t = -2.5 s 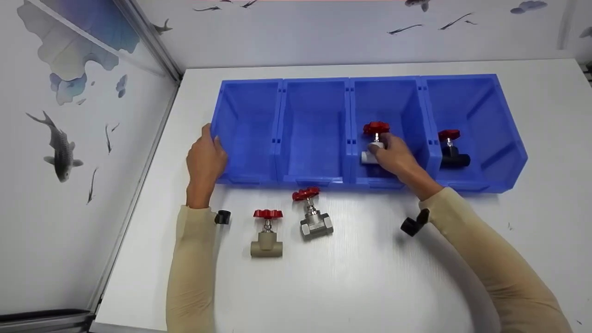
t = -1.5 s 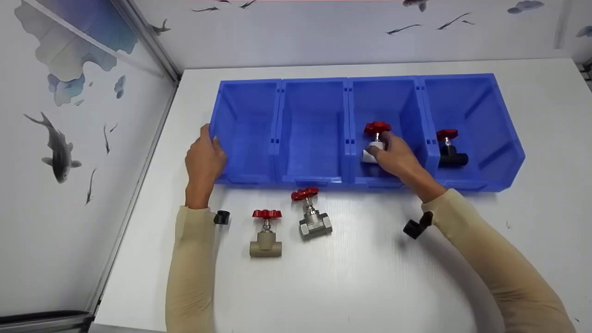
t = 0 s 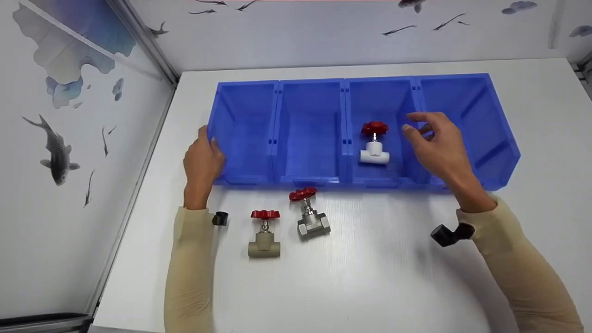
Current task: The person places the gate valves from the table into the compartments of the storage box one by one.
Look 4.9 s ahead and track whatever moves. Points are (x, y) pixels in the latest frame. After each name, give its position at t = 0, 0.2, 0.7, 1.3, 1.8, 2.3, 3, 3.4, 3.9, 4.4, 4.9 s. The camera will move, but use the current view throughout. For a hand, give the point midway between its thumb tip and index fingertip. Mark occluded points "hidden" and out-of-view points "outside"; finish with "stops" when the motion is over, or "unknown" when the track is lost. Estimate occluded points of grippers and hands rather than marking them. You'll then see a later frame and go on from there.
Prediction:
left hand: (217, 134) (217, 134) (216, 135) (216, 134) (216, 134) (216, 135) (216, 133) (215, 135) (214, 136) (227, 140) (256, 155)
right hand: (407, 124) (412, 124) (423, 124) (423, 128) (421, 133) stops

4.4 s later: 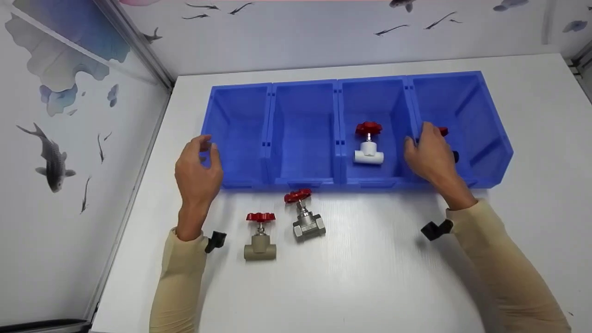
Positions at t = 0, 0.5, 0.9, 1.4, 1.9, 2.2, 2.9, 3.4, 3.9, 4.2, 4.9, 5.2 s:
left hand: (220, 144) (250, 158) (272, 176) (291, 203) (301, 211) (307, 216) (316, 207) stops

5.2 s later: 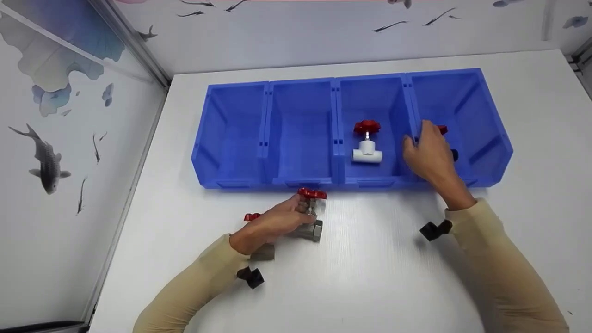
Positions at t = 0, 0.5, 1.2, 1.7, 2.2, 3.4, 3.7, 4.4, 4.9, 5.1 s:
silver metal gate valve with red handwheel: (309, 217) (308, 217) (306, 213) (304, 206) (302, 198) (302, 178) (301, 170) (301, 158) (300, 153) (301, 152)
left hand: (317, 208) (318, 210) (315, 205) (312, 198) (310, 190) (309, 167) (309, 160) (307, 150) (307, 145) (308, 143)

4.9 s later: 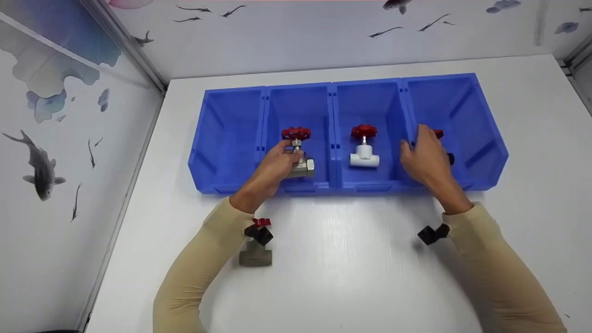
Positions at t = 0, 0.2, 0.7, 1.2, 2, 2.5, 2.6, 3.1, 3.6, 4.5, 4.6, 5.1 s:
silver metal gate valve with red handwheel: (297, 157) (298, 156) (302, 157) (304, 155) (308, 153) stops
left hand: (305, 150) (305, 148) (308, 148) (311, 147) (314, 144) (312, 140) (311, 140) (313, 141) (313, 140) (313, 145) stops

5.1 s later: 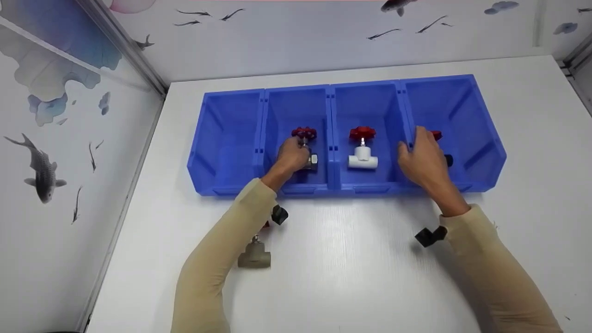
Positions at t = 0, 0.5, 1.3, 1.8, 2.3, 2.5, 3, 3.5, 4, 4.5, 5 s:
left hand: (312, 148) (311, 147) (304, 145) (297, 161) (283, 177) (276, 179) (261, 190) (252, 204) (247, 226) (249, 234) (252, 236)

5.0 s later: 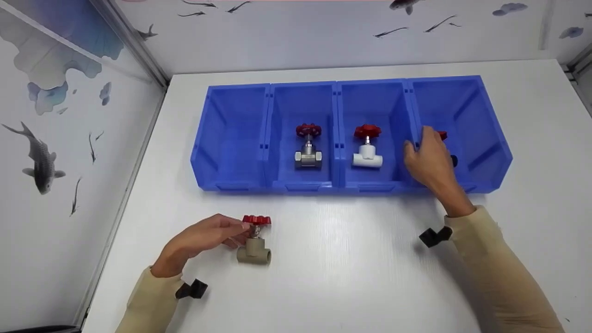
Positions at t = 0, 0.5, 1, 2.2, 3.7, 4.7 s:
beige plastic gate valve with red handwheel: (255, 243) (256, 243) (257, 243) (258, 242) (259, 230) (254, 223)
left hand: (255, 232) (259, 232) (261, 234) (267, 241) (271, 228) (268, 218)

